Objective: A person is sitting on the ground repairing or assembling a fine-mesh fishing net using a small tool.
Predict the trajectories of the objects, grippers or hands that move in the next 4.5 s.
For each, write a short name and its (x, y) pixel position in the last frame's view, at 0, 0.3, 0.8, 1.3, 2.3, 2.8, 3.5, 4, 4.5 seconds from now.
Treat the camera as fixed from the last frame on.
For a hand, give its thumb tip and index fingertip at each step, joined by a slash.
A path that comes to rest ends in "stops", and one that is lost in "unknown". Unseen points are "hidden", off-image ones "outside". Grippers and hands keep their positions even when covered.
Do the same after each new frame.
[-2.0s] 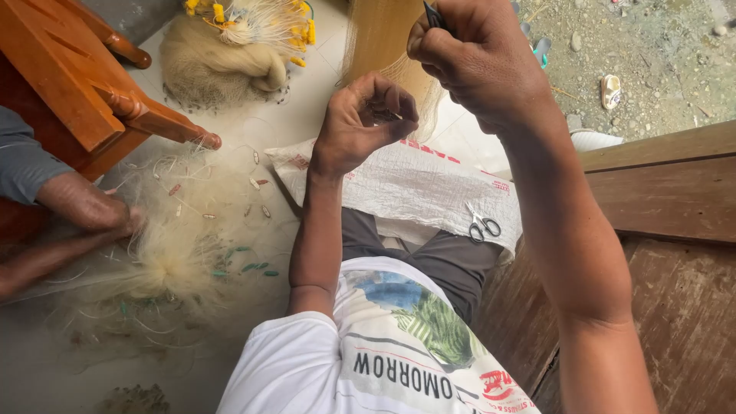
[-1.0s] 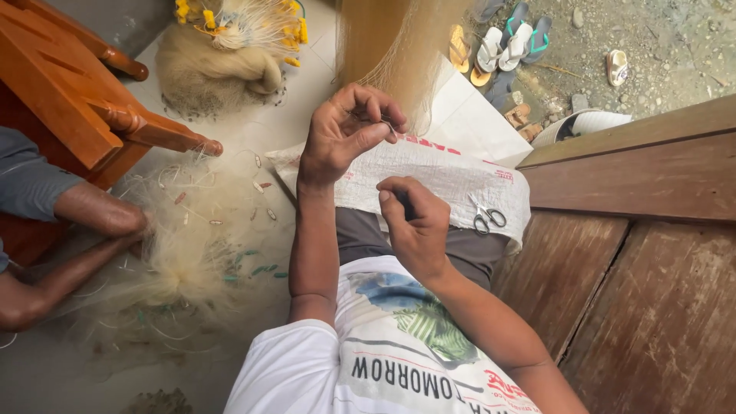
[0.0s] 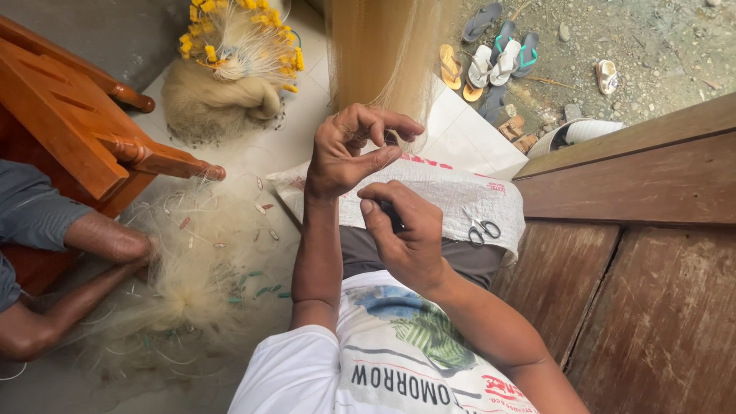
small black net-mending tool: (392, 215) (400, 215) (414, 219) (429, 224) (426, 228) (414, 209) (406, 190) (420, 197) (413, 199)
golden fine-mesh fishing net: (381, 60) (382, 57) (388, 51) (387, 58) (387, 59) (383, 64) (394, 52) (373, 55) (369, 57)
left hand: (402, 150)/(378, 146) (400, 147)/(382, 140) (412, 145)/(385, 133) (419, 145)/(386, 150) (419, 144)/(389, 153) (389, 150)/(377, 150) (400, 105)/(411, 106) (385, 111)/(394, 124) (386, 125)/(390, 123)
right hand: (367, 198)/(356, 194) (379, 199)/(371, 197) (430, 205)/(421, 198) (398, 214)/(389, 212) (402, 215)/(392, 216) (392, 195)/(384, 189) (387, 177)/(380, 176) (398, 182)/(390, 181) (392, 184)/(384, 183)

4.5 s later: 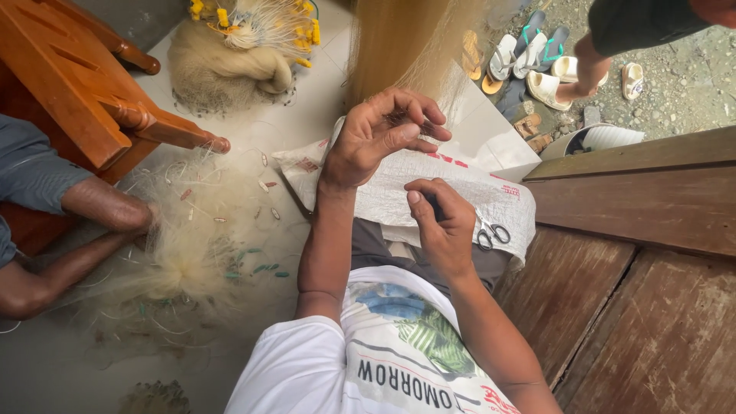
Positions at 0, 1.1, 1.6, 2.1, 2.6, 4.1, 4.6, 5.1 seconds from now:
small black net-mending tool: (435, 206) (458, 136) (460, 150) (461, 151) (486, 168) (430, 223) (418, 219) (452, 217)
golden fine-mesh fishing net: (406, 48) (407, 54) (402, 68) (393, 69) (389, 66) (416, 64) stops
left hand: (417, 127)/(421, 124) (420, 142)/(410, 129) (415, 160)/(405, 148) (417, 155)/(405, 146) (404, 140)/(400, 140) (410, 143)/(412, 147) (432, 155)/(445, 160) (421, 145)/(434, 137)
right hand: (413, 188)/(405, 186) (429, 131)/(431, 137) (444, 146)/(439, 158) (428, 136)/(431, 137) (461, 163)/(454, 156) (409, 205)/(403, 202) (403, 207)/(396, 202) (436, 206)/(427, 190)

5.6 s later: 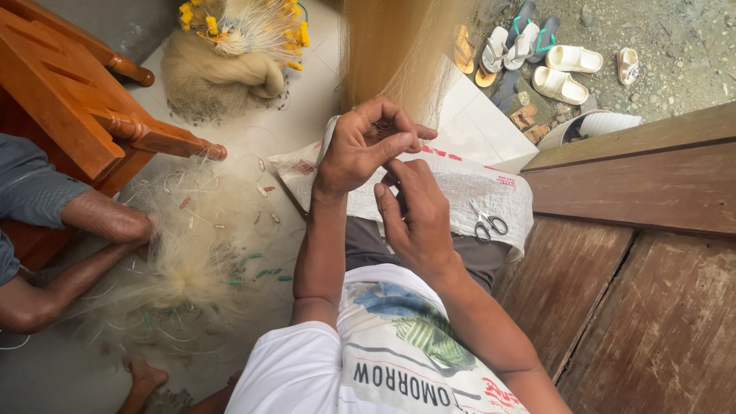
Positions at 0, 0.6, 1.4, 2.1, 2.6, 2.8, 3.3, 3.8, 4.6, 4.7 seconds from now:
small black net-mending tool: (400, 200) (453, 115) (424, 131) (441, 162) (451, 170) (457, 170) (427, 183) (420, 165) (424, 153) (422, 153)
golden fine-mesh fishing net: (400, 52) (387, 57) (388, 58) (385, 55) (380, 59) (380, 59) (382, 55) (379, 59) (389, 61) (386, 62)
left hand: (410, 138)/(411, 132) (397, 129)/(401, 122) (397, 131)/(403, 123) (389, 135)/(390, 134) (401, 142)/(386, 133) (401, 143)/(387, 134) (407, 140)/(397, 131) (402, 137)/(398, 135) (410, 141)/(403, 140) (410, 139)/(402, 139)
right hand: (383, 182)/(381, 160) (456, 113)/(430, 105) (392, 138)/(384, 131) (409, 156)/(411, 151) (421, 166)/(419, 172) (426, 166)/(423, 165) (424, 164)/(423, 126) (412, 144)/(408, 120) (442, 122)/(438, 107) (435, 119)/(430, 109)

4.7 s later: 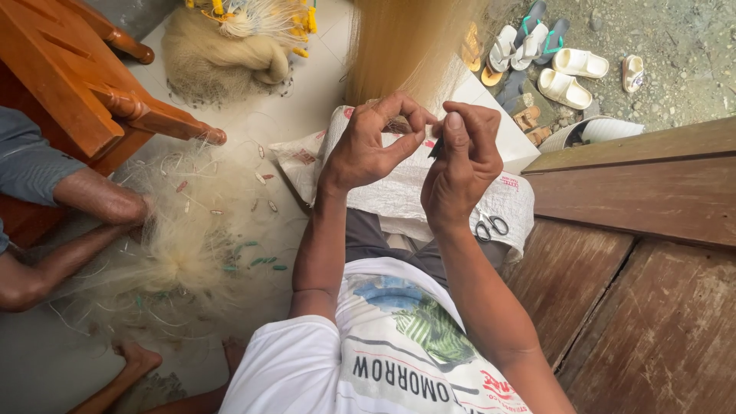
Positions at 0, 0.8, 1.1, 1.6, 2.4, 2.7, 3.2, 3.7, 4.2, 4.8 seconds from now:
small black net-mending tool: (438, 147) (455, 155) (451, 185) (471, 184) (483, 191) (499, 190) (505, 180) (508, 177) (502, 175) (488, 178)
golden fine-mesh fishing net: (409, 51) (403, 53) (401, 57) (396, 60) (388, 58) (388, 56) (402, 50) (395, 50) (388, 48) (382, 46)
left hand: (427, 132)/(420, 132) (410, 128)/(405, 123) (407, 124)/(401, 120) (409, 127)/(397, 123) (413, 126)/(396, 123) (415, 126)/(399, 126) (385, 96)/(399, 115) (376, 101)/(381, 106) (367, 110)/(375, 115) (365, 104)/(373, 113)
right hand: (455, 114)/(450, 103) (433, 142)/(433, 129) (425, 171)/(419, 178) (447, 175)/(442, 174) (459, 183)/(454, 185) (483, 190)/(478, 194) (480, 178)/(473, 180) (486, 174)/(480, 178) (477, 176)/(473, 179) (465, 177)/(459, 181)

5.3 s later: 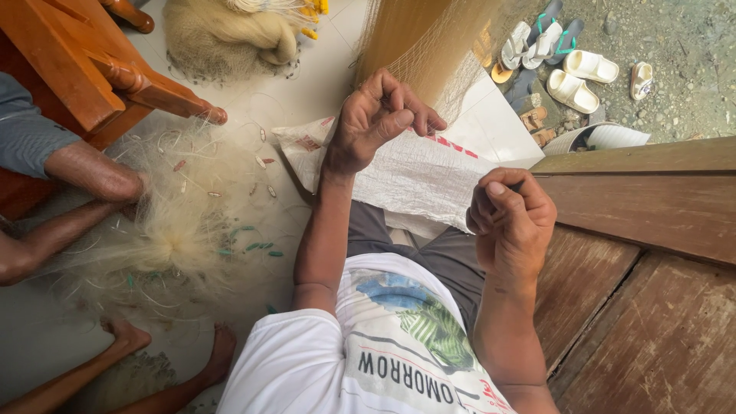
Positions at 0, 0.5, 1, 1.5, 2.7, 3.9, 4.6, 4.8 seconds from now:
small black net-mending tool: (513, 187) (516, 144) (464, 127) (452, 125) (511, 136) hidden (511, 121) (521, 109)
golden fine-mesh fishing net: (422, 44) (423, 45) (419, 47) (418, 46) (410, 46) (427, 54) stops
left hand: (409, 114)/(394, 113) (414, 122)/(399, 119) (418, 122)/(403, 120) (409, 117)/(404, 115) (415, 105)/(389, 110) (438, 119)/(411, 123) (444, 124)/(417, 124) (444, 124)/(419, 122)
right hand: (493, 184)/(485, 187) (508, 134)/(492, 114) (463, 126)/(464, 112) (417, 126)/(407, 116) (503, 131)/(506, 109) (604, 150)/(591, 129) (482, 117)/(482, 129) (492, 112)/(490, 123)

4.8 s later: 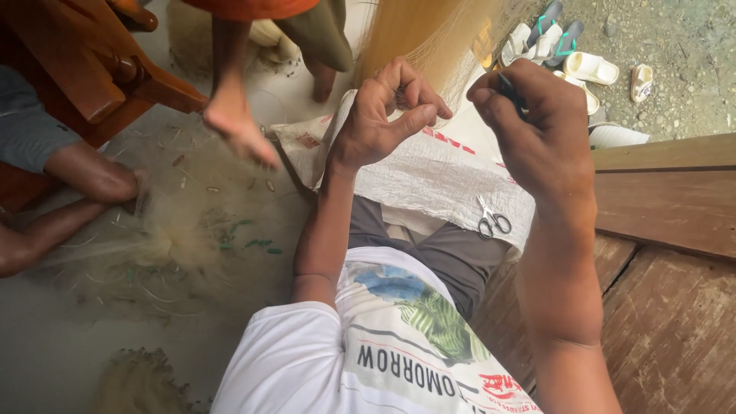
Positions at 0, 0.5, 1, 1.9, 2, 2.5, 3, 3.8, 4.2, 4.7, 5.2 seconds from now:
small black net-mending tool: (511, 93) (501, 93) (508, 99) (510, 106) (506, 105) (490, 114) (469, 125) (485, 118) (482, 120) (494, 135) (560, 200)
golden fine-mesh fishing net: (421, 37) (423, 32) (420, 38) (421, 51) (419, 50) (412, 54) (429, 48) (435, 52) (430, 49) (436, 52) (448, 48)
left hand: (434, 107)/(409, 105) (422, 108)/(402, 108) (415, 109)/(395, 110) (416, 117)/(396, 118) (413, 121)/(393, 123) (406, 117)/(385, 119) (394, 98)/(394, 108) (406, 71)/(441, 75) (404, 91)/(413, 97) (414, 107)/(424, 109) (433, 113)/(442, 120)
right hand: (482, 96)/(480, 107) (468, 93)/(470, 108) (473, 101)/(473, 115) (476, 111)/(474, 124) (473, 111)/(468, 122) (457, 116)/(451, 124) (442, 112)/(462, 94) (459, 112)/(460, 118) (456, 117)/(457, 126) (475, 131)/(476, 116) (575, 225)/(551, 169)

